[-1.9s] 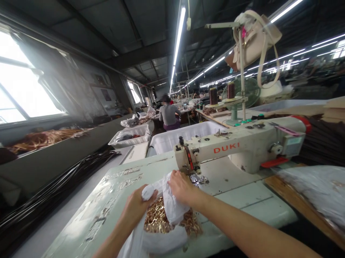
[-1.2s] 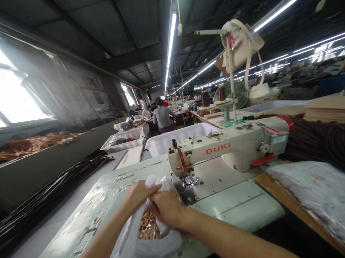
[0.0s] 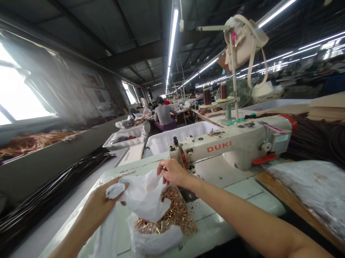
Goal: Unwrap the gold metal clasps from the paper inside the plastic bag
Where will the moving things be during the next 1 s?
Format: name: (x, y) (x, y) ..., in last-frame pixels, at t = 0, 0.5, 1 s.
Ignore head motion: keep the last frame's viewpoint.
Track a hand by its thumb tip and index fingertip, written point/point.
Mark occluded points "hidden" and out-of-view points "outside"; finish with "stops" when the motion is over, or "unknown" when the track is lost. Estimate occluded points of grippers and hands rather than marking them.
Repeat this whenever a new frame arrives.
white wrapping paper: (137, 196) (134, 193) (127, 189)
left hand: (127, 189)/(125, 193) (122, 189)/(121, 184) (117, 182)/(112, 177)
right hand: (163, 172)/(157, 176) (158, 171)/(160, 178) (153, 165)/(156, 169)

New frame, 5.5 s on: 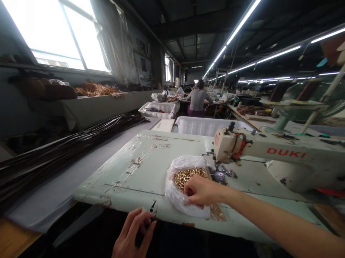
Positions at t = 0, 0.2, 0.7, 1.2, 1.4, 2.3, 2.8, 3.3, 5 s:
white wrapping paper: (191, 206) (192, 201) (200, 177) (201, 180) (199, 178) (191, 177) (196, 171) (198, 164) (194, 155)
left hand: (156, 218)/(156, 207) (169, 191)/(172, 180) (183, 163)/(183, 161) (188, 165)/(185, 159) (186, 166)/(186, 157) (187, 156)/(185, 151) (190, 155)/(188, 156) (191, 151)/(190, 146) (190, 146)/(183, 153)
right hand: (187, 205)/(190, 205) (195, 196)/(197, 197) (200, 177)/(202, 178) (196, 171)/(200, 168) (201, 156)/(202, 158) (192, 160)/(191, 154) (199, 145)/(197, 145) (205, 149)/(201, 144) unknown

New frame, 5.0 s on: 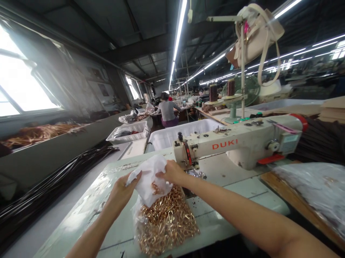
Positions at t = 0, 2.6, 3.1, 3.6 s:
clear plastic bag of gold clasps: (165, 219) (165, 219) (157, 215) (160, 216)

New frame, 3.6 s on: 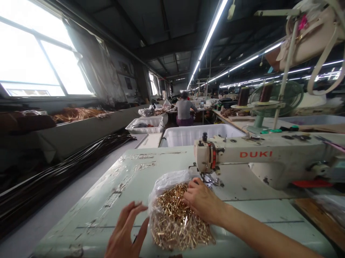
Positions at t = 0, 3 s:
clear plastic bag of gold clasps: (177, 212) (258, 220)
left hand: (144, 222)/(145, 210) (265, 237)/(248, 199)

